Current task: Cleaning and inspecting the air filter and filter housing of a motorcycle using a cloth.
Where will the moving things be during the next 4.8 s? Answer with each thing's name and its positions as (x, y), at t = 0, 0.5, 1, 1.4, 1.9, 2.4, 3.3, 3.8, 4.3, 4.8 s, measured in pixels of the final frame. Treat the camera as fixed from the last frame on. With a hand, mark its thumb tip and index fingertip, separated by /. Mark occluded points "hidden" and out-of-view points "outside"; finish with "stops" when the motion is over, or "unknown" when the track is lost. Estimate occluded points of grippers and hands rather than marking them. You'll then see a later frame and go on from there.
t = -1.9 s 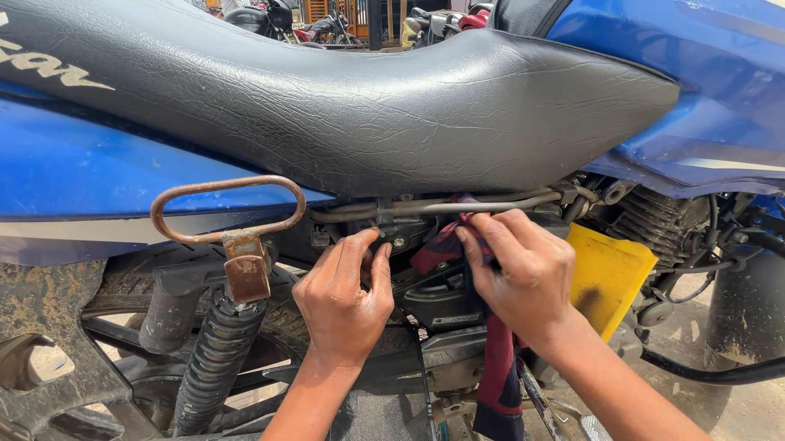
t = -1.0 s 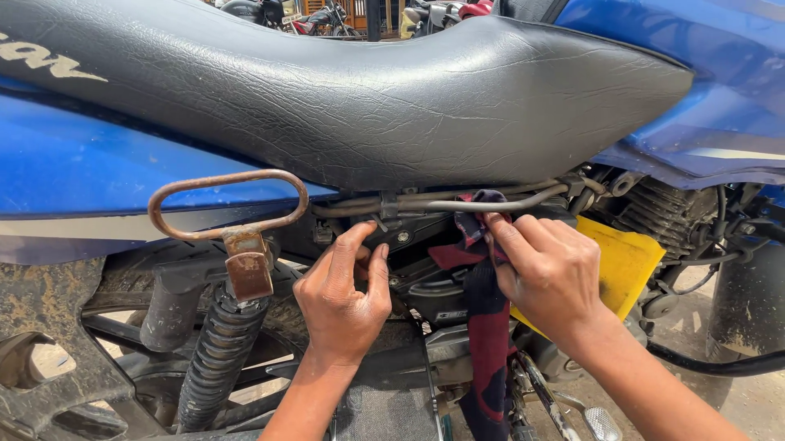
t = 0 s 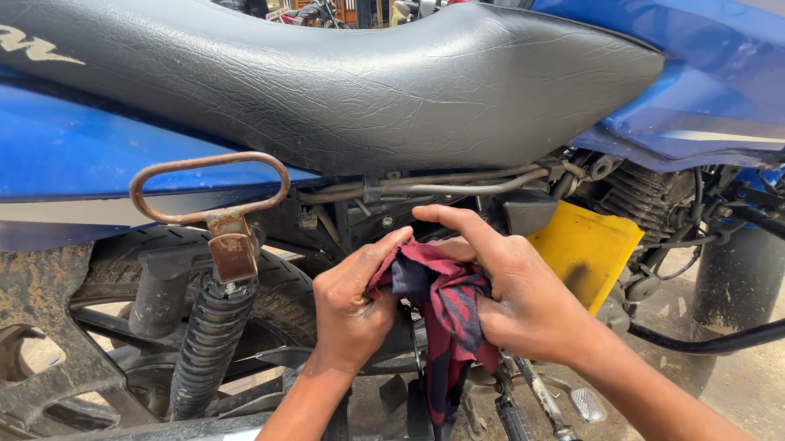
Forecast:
red and navy cloth: (444, 312) (501, 282) (447, 305) (487, 307) (391, 321) (384, 308) (403, 363) (434, 351) (442, 349) (386, 427)
rectangular metal mesh filter screen: (383, 382) (383, 382) (383, 382) (378, 389) (363, 385) (363, 374) (356, 382) (390, 339) (369, 344) (352, 342)
left hand: (391, 275)/(407, 226) (422, 282)/(434, 263) (362, 343)/(361, 308) (364, 328)/(354, 308) (345, 289)/(365, 280) (287, 286)/(389, 220) (305, 288)/(417, 240) (319, 282)/(429, 237) (319, 281)/(413, 239) (287, 274)/(388, 223)
right hand: (450, 289)/(425, 228) (507, 249)/(489, 218) (459, 288)/(437, 266) (456, 268)/(477, 257) (402, 415)/(366, 299) (386, 420)/(349, 326) (402, 375)/(377, 345) (439, 334)/(426, 305) (443, 333)/(429, 293) (411, 431)/(371, 402)

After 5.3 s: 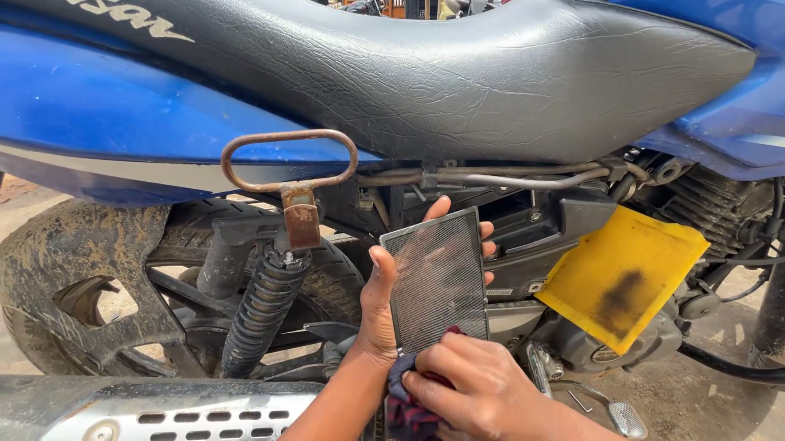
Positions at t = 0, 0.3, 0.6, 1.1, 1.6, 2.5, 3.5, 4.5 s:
red and navy cloth: (411, 402) (417, 398) (426, 419) (474, 376) (447, 376) (547, 319) (565, 376) (459, 353)
rectangular metal mesh filter screen: (435, 292) (452, 297) (450, 298) (447, 301) (476, 291) (488, 343) (484, 279) (481, 307)
left hand: (372, 247)/(449, 200) (401, 272)/(476, 220) (381, 250)/(462, 206) (378, 251)/(451, 210) (415, 278)/(483, 225) (450, 294)/(525, 272) (422, 269)/(426, 225) (403, 275)/(499, 291)
right hand: (437, 408)/(412, 370) (429, 395)/(419, 349) (446, 423)/(425, 390) (498, 362)/(483, 328) (474, 371)/(467, 347) (559, 274)/(535, 234) (567, 365)/(556, 306) (469, 400)/(458, 378)

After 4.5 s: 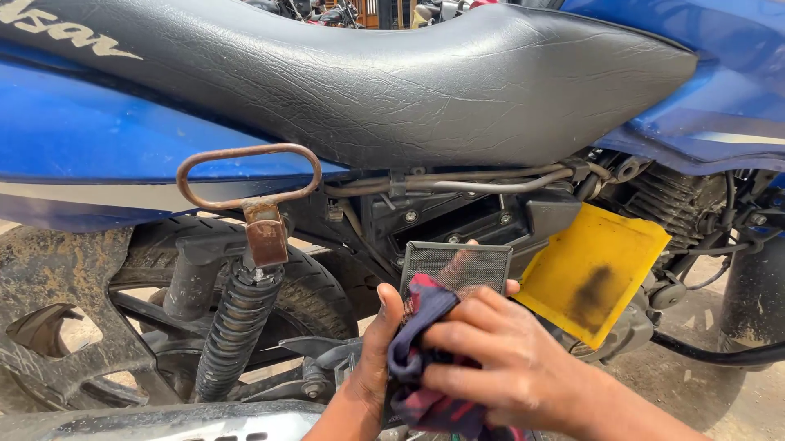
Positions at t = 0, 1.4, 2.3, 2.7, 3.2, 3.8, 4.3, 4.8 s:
red and navy cloth: (429, 361) (482, 376) (505, 320) (539, 274) (529, 357) (539, 333) (601, 288) (546, 364)
rectangular metal mesh filter screen: (451, 312) (392, 305) (435, 309) (497, 359) (459, 364) (456, 255) (428, 245) (455, 318)
left hand: (372, 285)/(470, 295) (335, 262)/(388, 212) (383, 264)/(437, 256) (471, 323)/(475, 312) (475, 347)/(490, 310) (412, 267)/(414, 250) (383, 264)/(383, 250) (429, 270)/(424, 265)
right hand: (442, 407)/(429, 387) (508, 400)/(473, 364) (498, 307)/(496, 271) (534, 239)/(529, 212) (492, 337)/(510, 324) (529, 264)/(517, 261) (613, 212)/(602, 214) (508, 304)/(535, 311)

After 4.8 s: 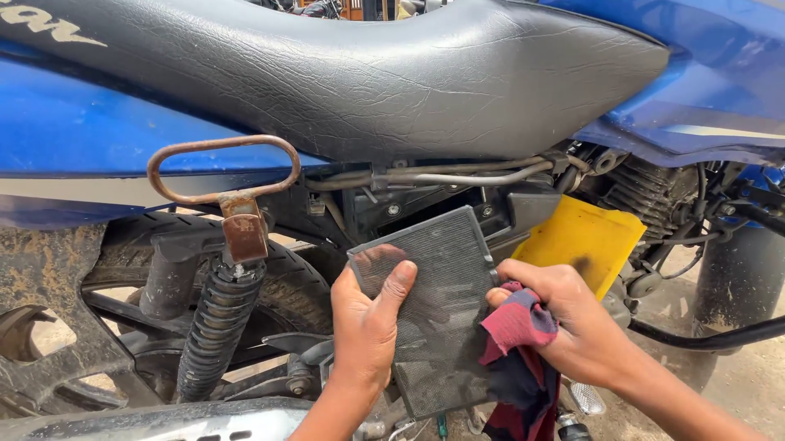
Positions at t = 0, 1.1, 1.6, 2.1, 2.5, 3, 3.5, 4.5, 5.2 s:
red and navy cloth: (520, 355) (520, 316) (542, 322) (551, 324) (565, 393) (523, 399) stops
rectangular metal mesh filter screen: (435, 312) (449, 269) (459, 287) (465, 297) (422, 264) (451, 309) (459, 308) (475, 294) (464, 279)
left hand: (409, 264)/(404, 259) (392, 294)/(426, 249) (407, 268)/(418, 268) (414, 273)/(421, 271) (362, 249)/(371, 249) (402, 280)/(408, 287) (385, 280)/(411, 277) (431, 351)/(448, 288) (430, 336)/(440, 279)
right hand: (488, 297)/(515, 304) (551, 235)/(540, 227) (539, 221)/(526, 219) (548, 235)/(540, 244) (581, 381)/(576, 359) (558, 311)/(546, 303) (524, 312)/(510, 301) (515, 289)/(515, 244) (540, 347)/(504, 260)

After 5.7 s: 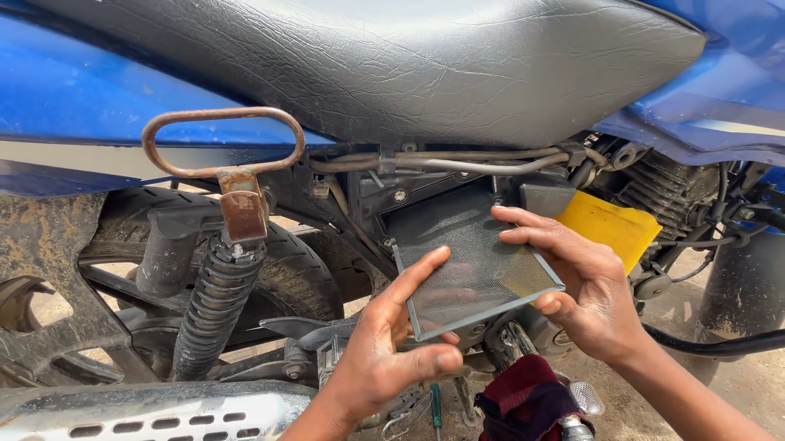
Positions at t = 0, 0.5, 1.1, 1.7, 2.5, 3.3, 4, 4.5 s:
rectangular metal mesh filter screen: (469, 257) (450, 231) (450, 229) (445, 220) (446, 214) (464, 240) (485, 307) (475, 312)
left hand: (457, 351)/(446, 258) (429, 285)/(383, 238) (433, 272)/(354, 218) (429, 253)/(357, 214) (425, 244)/(372, 209) (445, 282)/(449, 265) (476, 371)/(472, 378) (423, 328)/(405, 321)
right hand: (541, 309)/(506, 239) (500, 260)/(506, 219) (502, 243)/(508, 216) (492, 223)/(508, 210) (481, 231)/(476, 204) (520, 260)/(517, 245) (590, 280)/(571, 254) (562, 278)/(523, 232)

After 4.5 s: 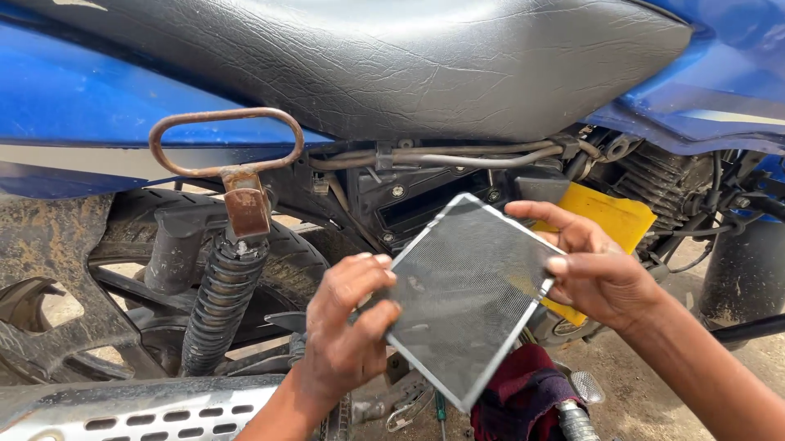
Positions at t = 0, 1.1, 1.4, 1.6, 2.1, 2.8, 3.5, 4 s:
rectangular metal mesh filter screen: (464, 296) (487, 282) (491, 261) (488, 257) (454, 225) (434, 206) (430, 200) (433, 196)
left hand: (412, 312)/(394, 305) (396, 270)/(434, 228) (403, 260)/(442, 213) (406, 257)/(443, 214) (422, 283)/(430, 247) (397, 234)/(381, 232) (401, 224)/(343, 189) (400, 216)/(344, 193)
right hand: (548, 263)/(511, 220) (492, 394)/(465, 360) (484, 341)/(467, 316) (480, 329)/(472, 310) (440, 300)/(434, 279) (488, 204)/(492, 193) (483, 190)/(505, 199) (485, 181)/(525, 190)

